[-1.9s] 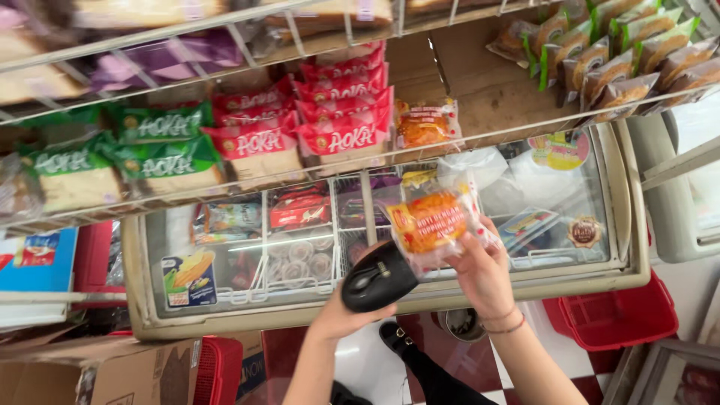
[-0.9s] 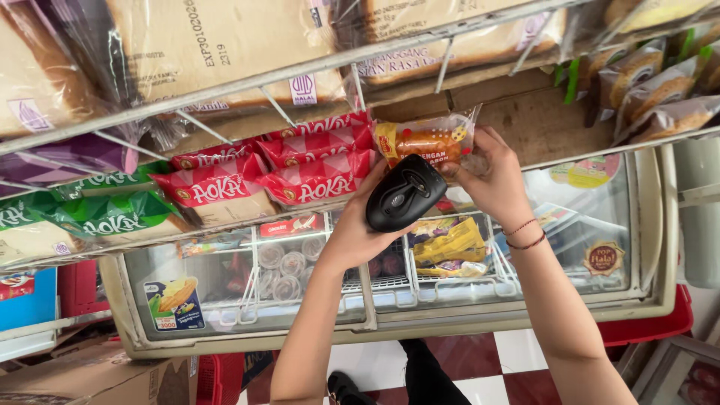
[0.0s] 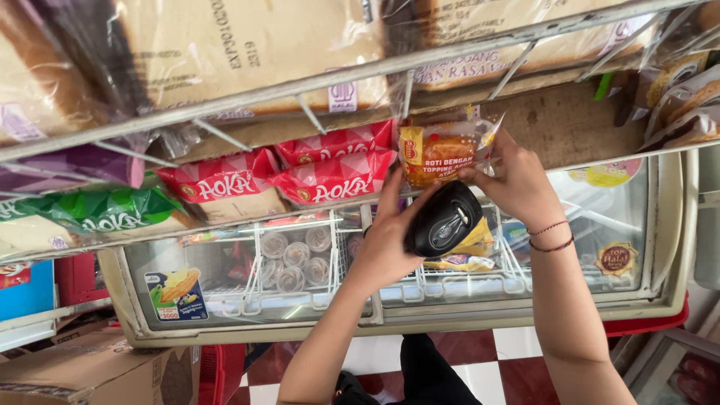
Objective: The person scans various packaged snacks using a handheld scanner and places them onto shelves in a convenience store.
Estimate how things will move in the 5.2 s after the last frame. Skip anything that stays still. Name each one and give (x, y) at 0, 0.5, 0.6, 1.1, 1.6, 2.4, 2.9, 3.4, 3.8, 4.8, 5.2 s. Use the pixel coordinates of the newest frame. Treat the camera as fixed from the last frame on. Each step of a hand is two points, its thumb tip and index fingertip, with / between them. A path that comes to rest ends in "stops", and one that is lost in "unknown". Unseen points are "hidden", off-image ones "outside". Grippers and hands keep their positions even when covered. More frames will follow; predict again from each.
black handheld barcode scanner: (443, 219) (327, 280) (289, 321) outside outside outside outside outside outside outside outside
orange bun in clear wrapper: (447, 152) (445, 173) stops
left hand: (435, 247)/(436, 181) (352, 299)/(345, 288) (310, 335)/(299, 322) outside outside outside outside outside outside outside outside
right hand: (458, 175)/(481, 146) (462, 201)/(495, 167) (408, 242)/(426, 219) outside outside outside outside outside outside outside outside

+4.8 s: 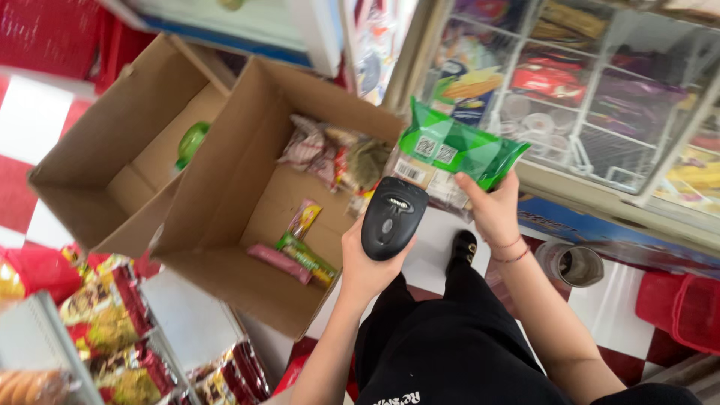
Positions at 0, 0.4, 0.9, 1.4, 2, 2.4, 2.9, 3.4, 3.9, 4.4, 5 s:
black handheld barcode scanner: (393, 218) (506, 195) (595, 167) (650, 178) (660, 130) outside outside outside outside outside outside
green Aoka bread packet: (452, 160) (523, 167) (607, 172) (645, 165) (651, 153) (719, 149) outside outside outside outside outside
left hand: (411, 235)/(397, 216) (530, 236)/(524, 171) (595, 205)/(604, 166) (652, 219)/(662, 173) (655, 166)/(666, 139) outside outside outside outside outside outside
right hand: (459, 176)/(474, 157) (602, 188)/(601, 155) (695, 182)/(706, 137) outside outside outside outside outside outside outside outside

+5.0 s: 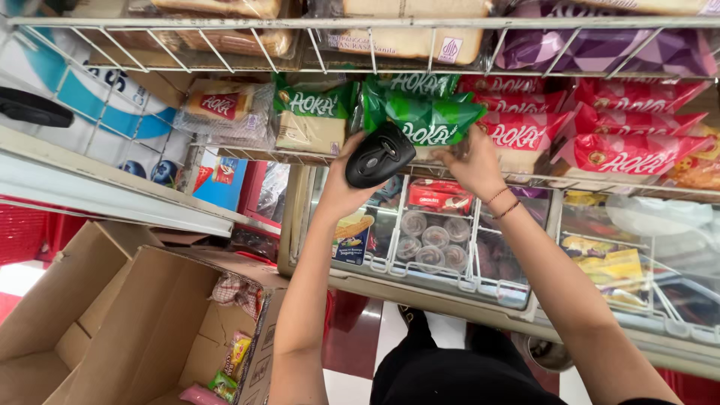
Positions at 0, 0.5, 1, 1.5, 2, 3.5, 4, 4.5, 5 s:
black handheld barcode scanner: (379, 155) (377, 157) (371, 157) (374, 161) (376, 162) outside outside (244, 396) outside
green Aoka bread packet: (423, 124) (426, 132) (420, 138) (422, 139) (421, 139) hidden hidden hidden hidden
red and yellow Aoka bread packet: hidden hidden hidden hidden hidden (274, 379) (274, 379) (274, 379) outside
left hand: (386, 181)/(371, 136) (379, 181)/(375, 148) (377, 175)/(372, 146) (374, 177)/(372, 152) (376, 179)/(376, 157) outside outside outside/(255, 403) outside
right hand: (434, 154)/(455, 137) (436, 158)/(455, 150) (430, 156)/(447, 146) (432, 153)/(442, 143) (431, 153)/(450, 144) (285, 361)/(274, 357) (152, 398)/(146, 391) outside/(257, 398) outside

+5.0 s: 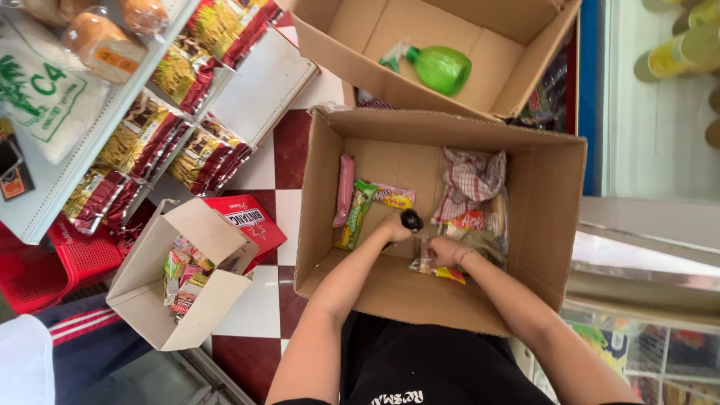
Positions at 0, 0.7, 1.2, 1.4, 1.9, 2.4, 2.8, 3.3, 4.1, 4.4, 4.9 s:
black handheld barcode scanner: (411, 220) (451, 199) (458, 245) (419, 246) (397, 259) (400, 283) (404, 271) (639, 400) outside (702, 400) outside
red and yellow Aoka bread packet: (439, 262) (478, 234) (505, 252) (488, 250) (484, 251) (495, 279) (514, 281) (644, 296) outside outside outside
left hand: (414, 238)/(407, 234) (463, 223)/(459, 212) (474, 281)/(479, 249) (436, 286)/(442, 242) (416, 299)/(410, 241) (425, 327)/(426, 261) (429, 302)/(409, 266) outside outside outside outside
right hand: (425, 269)/(423, 257) (500, 220)/(481, 211) (508, 234)/(495, 208) (501, 217)/(494, 201) (545, 219)/(524, 226) (561, 241)/(545, 209) (525, 313)/(532, 262) (623, 332)/(655, 293) outside outside outside

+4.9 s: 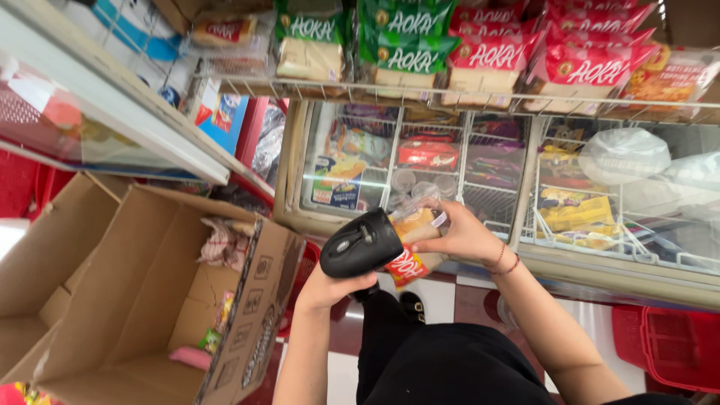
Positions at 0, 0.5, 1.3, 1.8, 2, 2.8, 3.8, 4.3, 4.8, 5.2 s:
black handheld barcode scanner: (361, 244) (368, 208) (331, 145) (439, 179) (525, 208) (619, 225) outside outside outside outside
red and yellow Aoka bread packet: (414, 239) (415, 152) (404, 136) (520, 170) (615, 184) (704, 212) outside outside outside outside
left hand: (375, 278)/(373, 239) (383, 244)/(387, 197) (330, 187)/(347, 142) (443, 218)/(455, 180) (527, 245)/(534, 197) (626, 261)/(625, 211) outside outside outside outside
right hand: (415, 250)/(409, 212) (430, 168)/(429, 147) (478, 146)/(469, 162) (531, 207)/(565, 157) (628, 225)/(658, 178) (713, 264)/outside outside outside outside outside

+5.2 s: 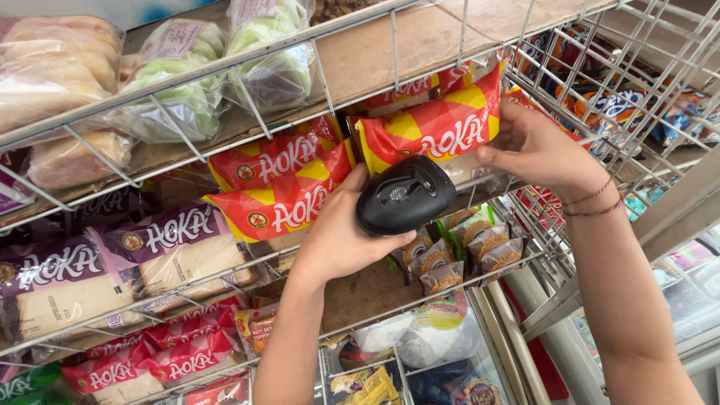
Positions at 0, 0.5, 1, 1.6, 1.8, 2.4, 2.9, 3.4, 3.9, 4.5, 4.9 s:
black handheld barcode scanner: (405, 196) (406, 193) (391, 188) (304, 391) outside outside outside outside outside outside outside
red and yellow Aoka bread packet: (434, 133) (435, 132) (430, 130) (414, 144) hidden hidden hidden hidden hidden hidden hidden
left hand: (408, 240)/(393, 192) (398, 236)/(393, 200) (389, 227)/(363, 157) outside/(309, 403) outside outside outside outside outside outside outside
right hand: (475, 162)/(464, 120) (477, 155)/(466, 123) (463, 162)/(487, 90) (366, 318)/(365, 314) outside outside outside outside outside outside outside

